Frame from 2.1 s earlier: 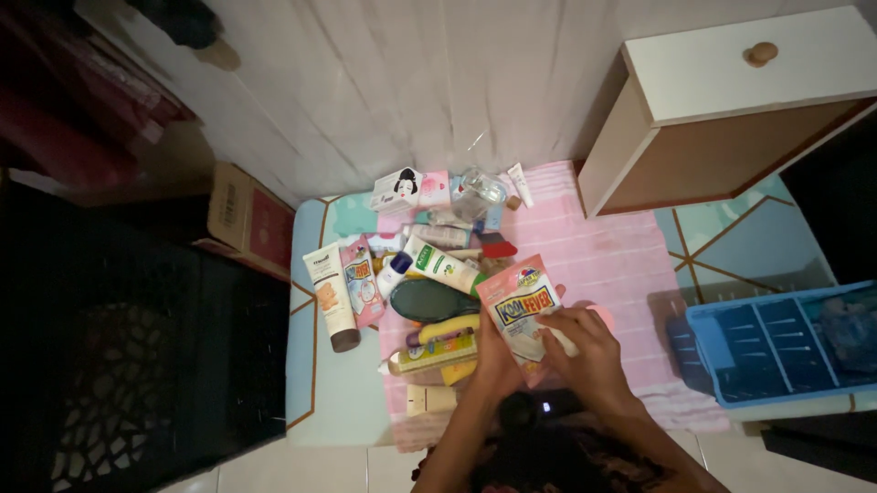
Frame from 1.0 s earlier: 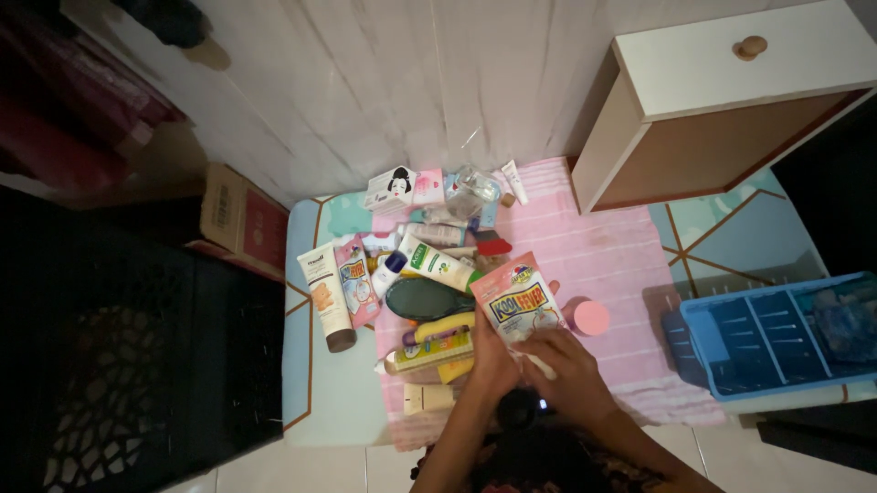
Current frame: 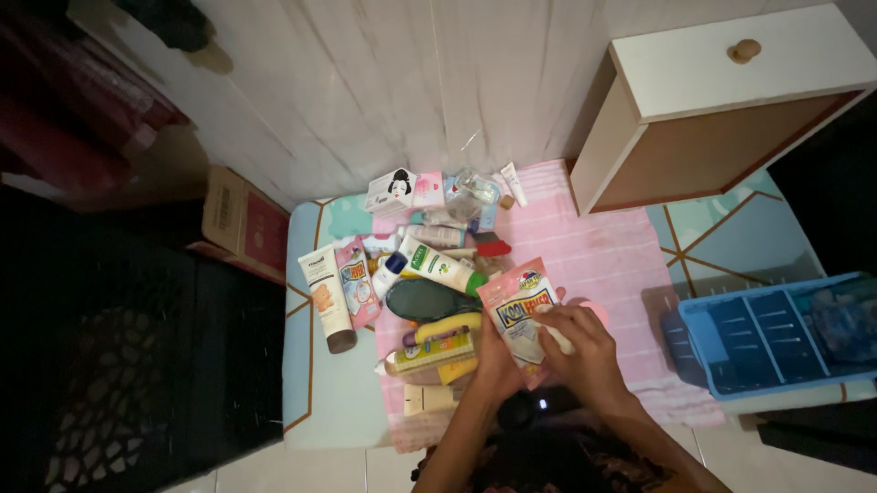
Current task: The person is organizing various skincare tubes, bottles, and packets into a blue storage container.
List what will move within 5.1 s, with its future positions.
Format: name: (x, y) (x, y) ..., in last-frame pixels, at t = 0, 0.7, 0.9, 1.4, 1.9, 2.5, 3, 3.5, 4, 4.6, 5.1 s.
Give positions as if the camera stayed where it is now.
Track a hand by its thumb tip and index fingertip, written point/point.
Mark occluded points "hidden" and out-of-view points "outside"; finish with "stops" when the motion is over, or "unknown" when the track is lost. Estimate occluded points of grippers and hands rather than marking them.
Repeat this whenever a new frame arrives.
pink KoolFever packet with cream back: (528, 316) (531, 318) (529, 321) (533, 346) (534, 346) (541, 355) (546, 361) (531, 324) (534, 343) (529, 323) (533, 341)
white wet wipe: (559, 338) (538, 354) (548, 341) (566, 328) (568, 326) (565, 325) (543, 342) (534, 359) (548, 341) (542, 350) (555, 328)
left hand: (485, 301)/(542, 291) (506, 306)/(555, 306) (507, 308)/(549, 307) (504, 312)/(539, 305) (508, 313)/(543, 311) (522, 317)/(555, 319) (515, 312)/(559, 308) (506, 301)/(543, 286) (524, 306)/(572, 306) (504, 292)/(544, 280) (510, 299)/(550, 295)
right hand: (542, 332)/(539, 315) (525, 349)/(518, 335) (535, 335)/(528, 319) (551, 321)/(549, 304) (553, 319)/(551, 303) (550, 318)/(548, 301) (528, 337)/(520, 318) (519, 358)/(515, 342) (534, 337)/(532, 321) (532, 355)/(525, 339) (542, 324)/(539, 309)

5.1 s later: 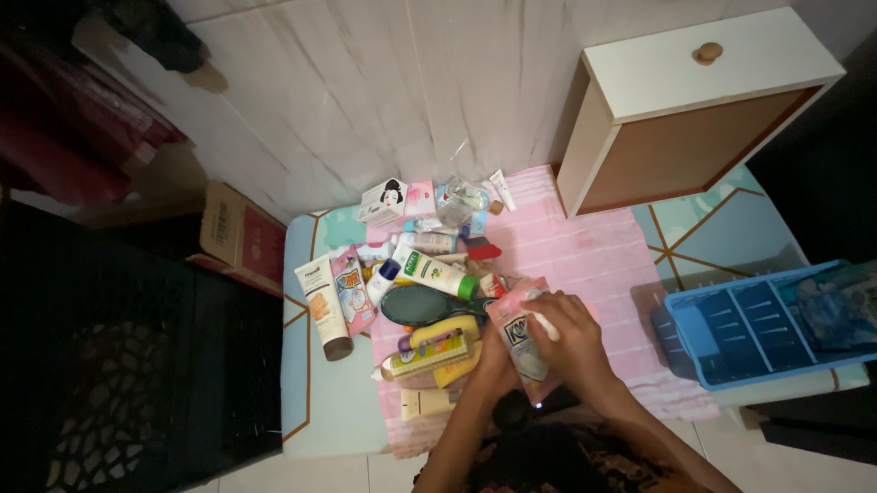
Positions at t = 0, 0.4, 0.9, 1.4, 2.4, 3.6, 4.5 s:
pink KoolFever packet with cream back: (526, 340) (520, 332) (514, 318) (518, 323) (553, 211) (505, 265) (533, 288)
white wet wipe: (544, 323) (541, 334) (526, 357) (542, 311) (517, 424) (549, 325) (553, 321)
left hand: (502, 299)/(541, 294) (498, 296)/(540, 286) (480, 294)/(515, 274) (474, 291)/(521, 276) (494, 185)/(549, 155) (446, 251)/(496, 218) (470, 262)/(538, 241)
right hand: (532, 320)/(528, 305) (530, 333)/(523, 317) (513, 353)/(507, 341) (531, 308)/(526, 293) (510, 344)/(497, 347) (537, 320)/(531, 302) (541, 316)/(537, 300)

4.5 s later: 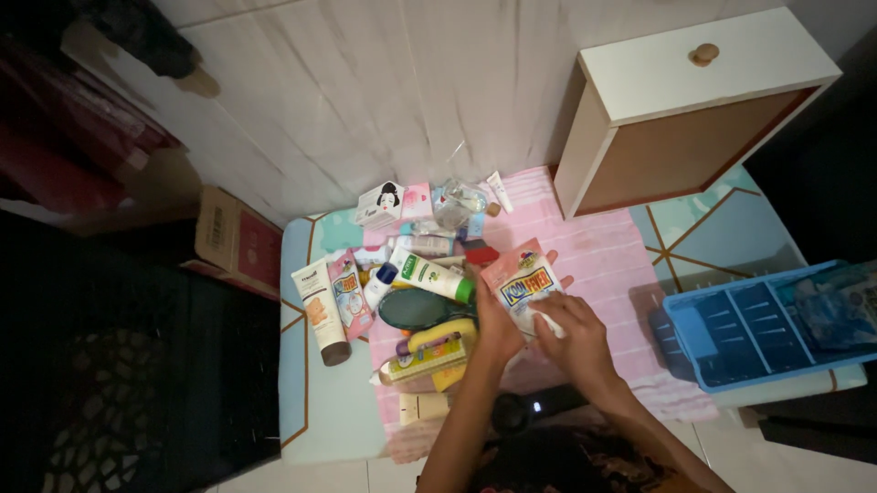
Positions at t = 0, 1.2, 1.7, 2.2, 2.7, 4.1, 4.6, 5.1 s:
pink KoolFever packet with cream back: (529, 290) (524, 286) (516, 278) (504, 275) (505, 274) (510, 281) (506, 284) (486, 285)
white wet wipe: (550, 323) (563, 331) (564, 327) (554, 326) (538, 344) (555, 331) (529, 352) (507, 356)
left hand: (466, 265)/(533, 243) (491, 291)/(518, 283) (517, 294)/(525, 283) (503, 289)/(512, 281) (507, 290)/(519, 284) (488, 283)/(529, 272) (467, 277)/(526, 265) (449, 276)/(495, 254)
right hand: (538, 319)/(534, 302) (555, 305)/(547, 298) (551, 320)/(550, 307) (543, 322)/(540, 307) (525, 339)/(521, 326) (541, 328)/(540, 310) (518, 350)/(513, 336) (501, 337)/(493, 326)

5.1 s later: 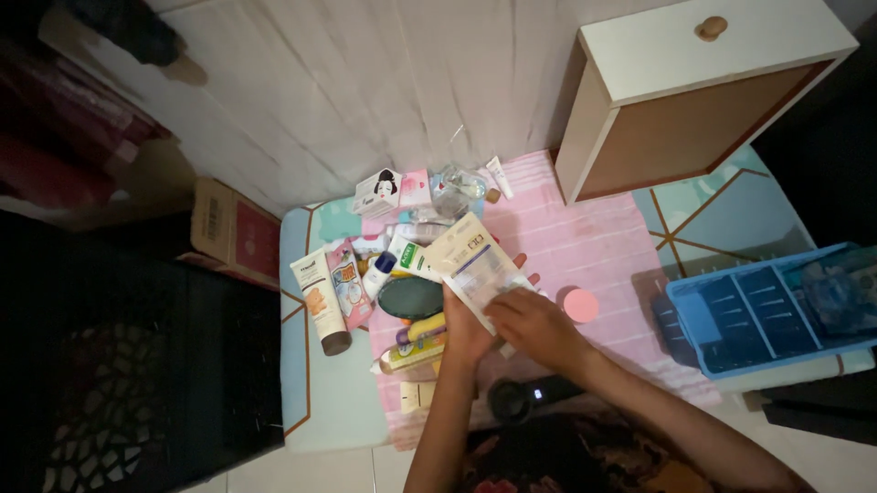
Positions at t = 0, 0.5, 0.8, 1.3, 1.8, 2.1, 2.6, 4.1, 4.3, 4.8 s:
pink KoolFever packet with cream back: (482, 274) (482, 273) (492, 276) (504, 280) (499, 278) (497, 276) (495, 279) (497, 282) (494, 280) (500, 284)
white wet wipe: (504, 345) (505, 343) (513, 323) (519, 321) (520, 319) (517, 333) (520, 334) (532, 319) (527, 331) (536, 316)
left hand: (445, 266)/(491, 242) (447, 268)/(499, 249) (464, 271)/(516, 255) (473, 270)/(528, 257) (467, 271)/(525, 260) (457, 272)/(519, 256) (462, 273)/(520, 260) (467, 274)/(524, 265) (459, 273)/(519, 260) (473, 276)/(529, 266)
right hand: (498, 326)/(490, 315) (502, 326)/(493, 314) (503, 317)/(496, 303) (506, 317)/(502, 306) (509, 316)/(502, 303) (507, 331)/(502, 319) (508, 331)/(503, 319) (520, 318)/(516, 303) (516, 330)/(511, 317) (525, 314)/(519, 299)

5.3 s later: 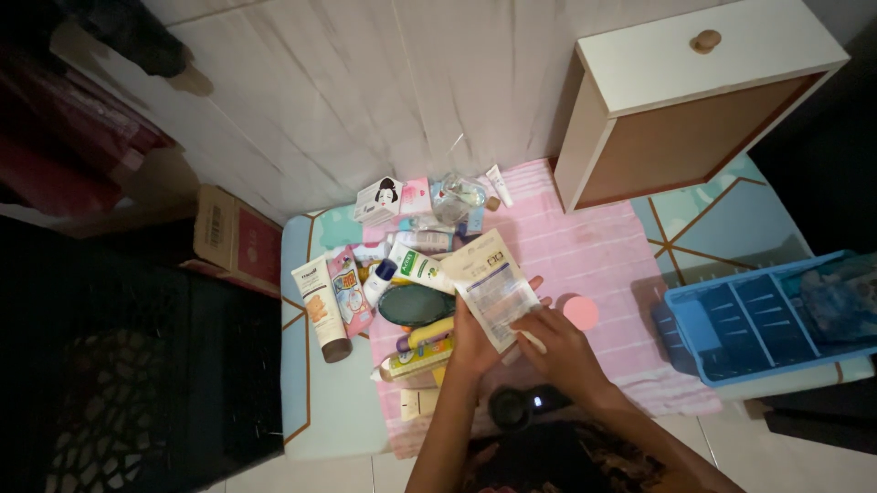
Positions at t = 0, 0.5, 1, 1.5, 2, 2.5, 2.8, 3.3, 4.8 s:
pink KoolFever packet with cream back: (492, 288) (498, 290) (506, 293) (499, 288) (503, 288) (513, 294) stops
white wet wipe: (532, 341) (536, 330) (540, 319) (547, 321) (548, 317) (528, 322) (543, 303) (523, 320) (519, 280)
left hand: (458, 280)/(516, 265) (467, 282)/(524, 271) (476, 288)/(520, 280) (469, 279)/(532, 277) (477, 279)/(529, 274) (487, 284)/(543, 282) (491, 289)/(536, 283) (479, 281)/(542, 276) (482, 284)/(532, 273)
right hand: (520, 338)/(516, 325) (524, 328)/(520, 313) (531, 316)/(525, 303) (534, 318)/(532, 303) (538, 316)/(535, 301) (516, 318)/(511, 306) (525, 296)/(531, 286) (521, 335)/(507, 313) (522, 328)/(515, 297)

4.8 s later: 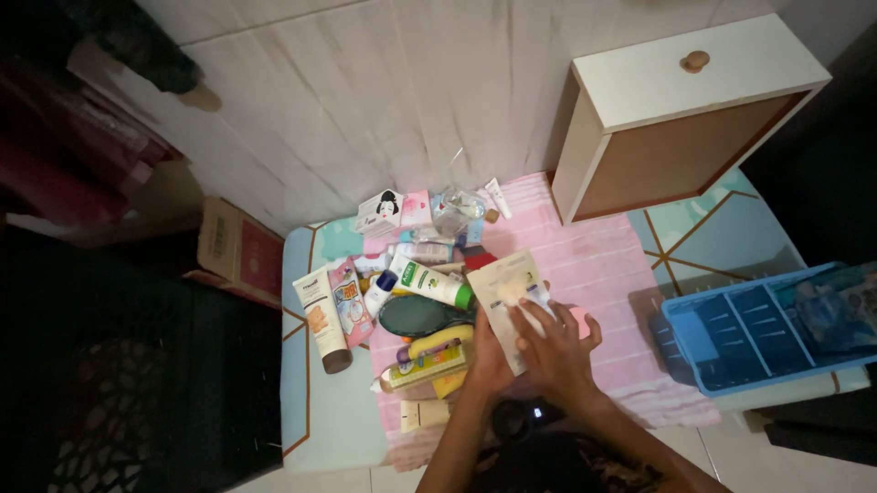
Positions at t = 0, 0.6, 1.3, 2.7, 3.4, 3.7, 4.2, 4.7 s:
pink KoolFever packet with cream back: (514, 305) (516, 310) (521, 315) (513, 326) (526, 333) (526, 325) (517, 325) (517, 331)
white wet wipe: (518, 292) (527, 291) (538, 280) (499, 294) (498, 283) (488, 298) (494, 296) (507, 283)
left hand: (482, 296)/(531, 285) (484, 299)/(523, 289) (492, 304)/(530, 297) (485, 292)/(522, 282) (499, 300)/(541, 298) (503, 305)/(540, 299) (489, 290)/(529, 286) (494, 298)/(531, 290)
right hand: (522, 340)/(515, 308) (530, 332)/(522, 301) (538, 324)/(533, 289) (509, 348)/(503, 315) (510, 339)/(501, 304) (506, 353)/(492, 317) (510, 351)/(499, 314) (516, 335)/(508, 301)

